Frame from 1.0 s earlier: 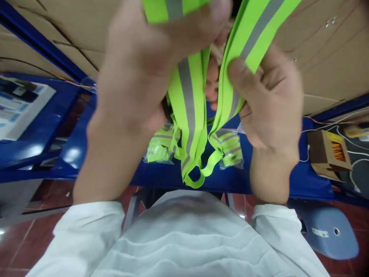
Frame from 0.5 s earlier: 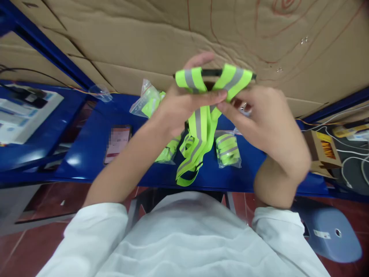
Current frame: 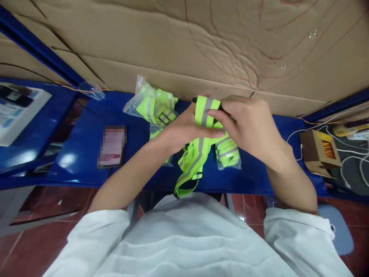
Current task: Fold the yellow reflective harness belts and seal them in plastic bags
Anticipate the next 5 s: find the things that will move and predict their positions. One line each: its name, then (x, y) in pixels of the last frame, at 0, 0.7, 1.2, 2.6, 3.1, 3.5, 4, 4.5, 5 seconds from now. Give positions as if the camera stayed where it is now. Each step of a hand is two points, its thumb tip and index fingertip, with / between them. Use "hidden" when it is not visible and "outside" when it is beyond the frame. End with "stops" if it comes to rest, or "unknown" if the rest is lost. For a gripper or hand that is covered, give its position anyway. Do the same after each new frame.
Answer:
yellow reflective harness belt: (201, 135) (206, 145) (213, 141) (211, 150) (208, 149) (207, 156) (208, 151) (211, 148) (213, 148)
left hand: (227, 136)/(220, 106) (223, 159)/(217, 162) (221, 163)/(216, 163) (212, 176)/(205, 175) (216, 171)/(215, 168) (210, 192)/(207, 180) (216, 173)/(208, 173) (216, 170)/(209, 168) (215, 171)/(207, 169)
right hand: (206, 111)/(217, 122) (212, 149)/(203, 125) (220, 128)/(217, 143) (214, 140)/(212, 139) (201, 155)/(205, 133) (209, 147)/(209, 139) (213, 137)/(211, 132) (206, 151)/(211, 131) (221, 132)/(214, 138)

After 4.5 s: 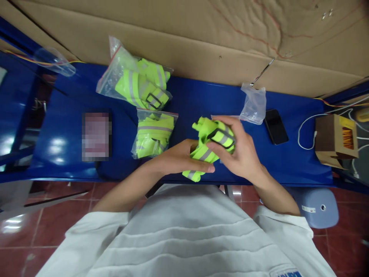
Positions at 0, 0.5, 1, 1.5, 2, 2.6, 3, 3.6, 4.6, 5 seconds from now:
yellow reflective harness belt: (212, 142) (214, 141) (212, 145) (219, 145) (238, 150) (263, 142) (268, 131) (273, 126) (268, 122) (262, 121)
empty clear plastic bag: (253, 104) (253, 104) (253, 104) (253, 104) (253, 104) (262, 99) (279, 103) (297, 86) (283, 76) (265, 67)
left hand: (218, 170)/(209, 164) (216, 169)/(206, 165) (216, 172)/(210, 177) (222, 157)/(203, 147) (246, 156)/(232, 135) (256, 115)/(262, 112) (257, 114)/(263, 116) (253, 117)/(273, 112) (257, 117)/(262, 113) (258, 111)/(261, 110)
right hand: (205, 147)/(212, 121) (225, 122)/(215, 127) (204, 161)/(210, 126) (216, 156)/(219, 138) (240, 162)/(236, 139) (267, 136)/(262, 133) (275, 125)/(273, 117) (272, 124)/(289, 110) (251, 125)/(276, 105) (246, 121)/(260, 103)

